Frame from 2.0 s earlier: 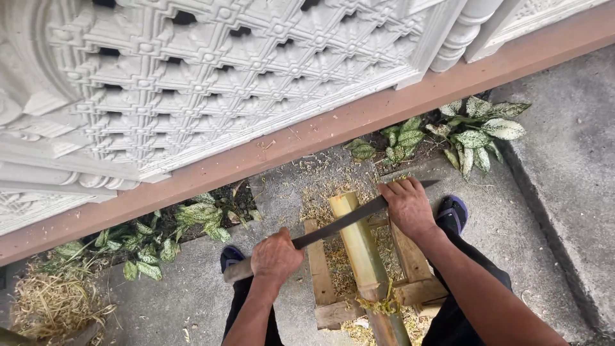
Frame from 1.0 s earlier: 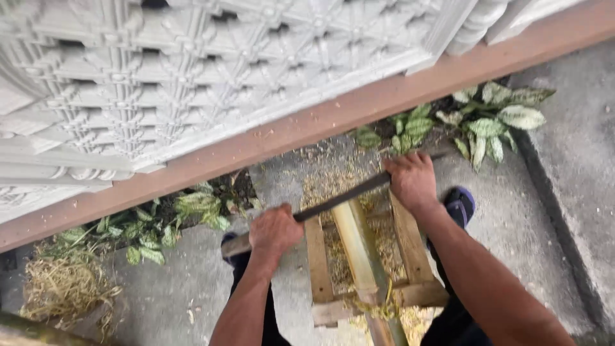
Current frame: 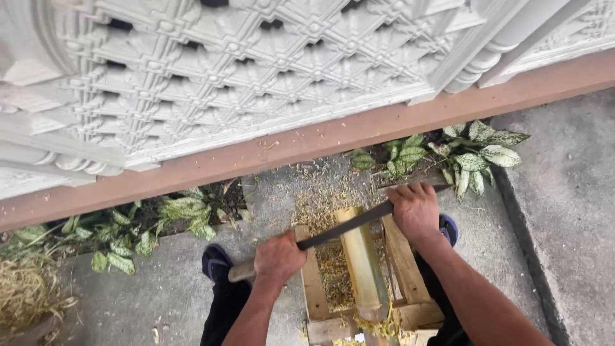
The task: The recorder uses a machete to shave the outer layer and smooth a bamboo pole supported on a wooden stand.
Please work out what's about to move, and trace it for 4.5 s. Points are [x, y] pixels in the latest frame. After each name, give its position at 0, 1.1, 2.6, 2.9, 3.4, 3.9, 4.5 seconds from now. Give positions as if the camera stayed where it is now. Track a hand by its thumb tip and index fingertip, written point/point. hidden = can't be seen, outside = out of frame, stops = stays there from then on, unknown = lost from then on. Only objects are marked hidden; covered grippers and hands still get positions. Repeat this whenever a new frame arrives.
machete with wooden handle: [338, 231] [344, 230] [354, 212] [352, 218] [349, 216] [349, 214] [350, 230]
left hand: [308, 243]/[290, 244] [310, 246]/[299, 246] [314, 239]/[302, 229] [313, 234]/[301, 236] [317, 233]/[300, 229] [315, 233]/[301, 232] [321, 242]/[307, 246]
right hand: [391, 193]/[389, 185] [403, 193]/[395, 183] [400, 186]/[399, 183] [404, 188]/[401, 182] [405, 192]/[404, 191] [407, 191]/[402, 185] [410, 190]/[408, 186]

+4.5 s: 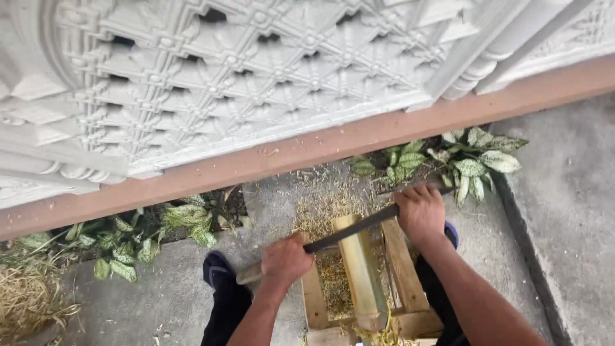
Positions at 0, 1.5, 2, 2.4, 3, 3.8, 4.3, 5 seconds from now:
machete with wooden handle: [342, 234] [320, 217] [303, 243] [281, 270] [304, 252] [292, 249] [299, 253] [288, 277]
green partly shaved bamboo pole: [377, 329] [377, 329] [373, 322] [376, 319] [380, 309] [374, 303] [376, 301] [363, 309]
left hand: [314, 246]/[301, 250] [303, 254]/[295, 252] [304, 301]/[303, 305] [295, 317]/[295, 318] [314, 292]/[316, 295] [307, 284]/[309, 290] [313, 282]/[315, 288] [305, 324]/[307, 330]
right hand: [400, 193]/[398, 189] [358, 198]/[363, 170] [341, 266]/[377, 226] [361, 287]/[377, 245] [363, 267]/[362, 239] [348, 275]/[380, 245] [350, 275]/[381, 242] [342, 269]/[363, 241]

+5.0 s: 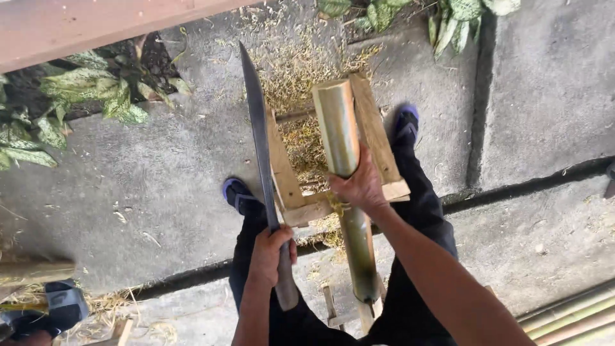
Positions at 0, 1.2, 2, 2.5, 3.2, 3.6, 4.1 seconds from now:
machete with wooden handle: [266, 183] [300, 217] [305, 217] [305, 207] [303, 196] [301, 195] [298, 215]
green partly shaved bamboo pole: [353, 216] [347, 188] [349, 193] [352, 204] [353, 196] [354, 192] [355, 197]
left hand: [290, 231]/[292, 235] [319, 256]/[319, 259] [324, 262]/[325, 265] [323, 250]/[323, 255] [318, 236]/[315, 238] [317, 231]/[313, 228] [317, 240]/[314, 240]
right hand: [331, 175]/[357, 140] [329, 88]/[352, 54] [360, 297]/[379, 261] [356, 294]/[386, 256] [351, 286]/[382, 247] [357, 280]/[384, 241] [356, 277]/[376, 240]

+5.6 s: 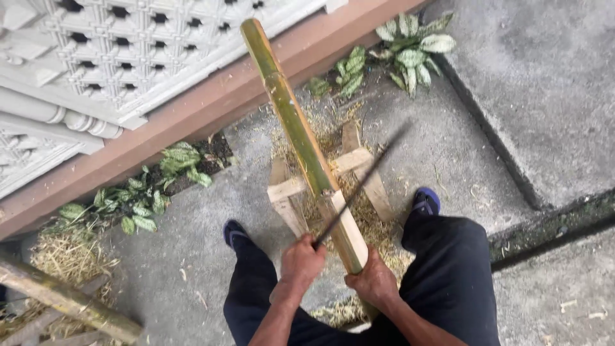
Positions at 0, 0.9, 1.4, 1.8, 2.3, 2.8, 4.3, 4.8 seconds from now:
machete with wooden handle: [343, 210] [349, 215] [376, 245] [353, 202] [320, 209] [323, 215] [324, 228] [336, 245]
green partly shaved bamboo pole: [325, 190] [327, 185] [326, 193] [324, 186] [324, 176] [325, 179] [327, 185] [325, 184]
left hand: [319, 245]/[314, 245] [312, 230]/[304, 235] [328, 241]/[320, 242] [324, 245]/[317, 246] [312, 239]/[308, 245] [316, 239]/[310, 248] [328, 253]/[324, 267] [306, 272]/[299, 265]

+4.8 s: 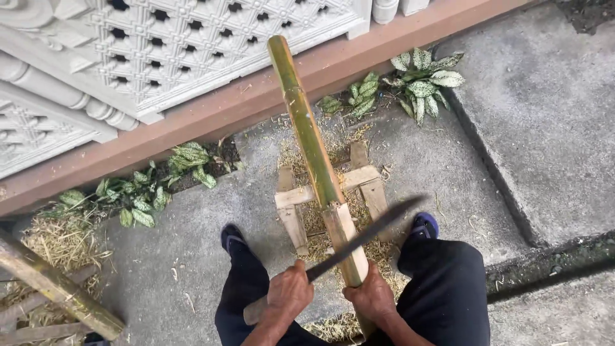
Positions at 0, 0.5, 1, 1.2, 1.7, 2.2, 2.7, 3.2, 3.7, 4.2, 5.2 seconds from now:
machete with wooden handle: [336, 258] [331, 248] [352, 258] [316, 234] [342, 248] [358, 267] [321, 235] [323, 235] [358, 255] [325, 233] [355, 254]
left hand: [305, 283]/[298, 275] [295, 263]/[287, 257] [303, 267]/[300, 261] [286, 254]/[283, 253] [300, 259]/[298, 256] [313, 277]/[309, 272] [305, 266]/[300, 254] [298, 262]/[294, 259] [316, 266]/[313, 257] [311, 261]/[307, 258] [316, 273]/[309, 268]

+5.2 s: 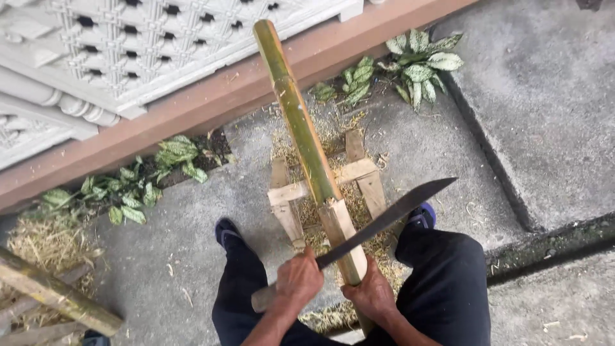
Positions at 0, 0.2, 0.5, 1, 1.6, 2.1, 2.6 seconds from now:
machete with wooden handle: [353, 242] [327, 228] [321, 225] [333, 237] [329, 216] [336, 228] [366, 245]
left hand: [313, 263]/[306, 258] [307, 258]/[298, 251] [305, 255]/[294, 251] [307, 254]/[293, 249] [297, 242]/[286, 237] [309, 241]/[297, 235] [319, 246]/[308, 243]

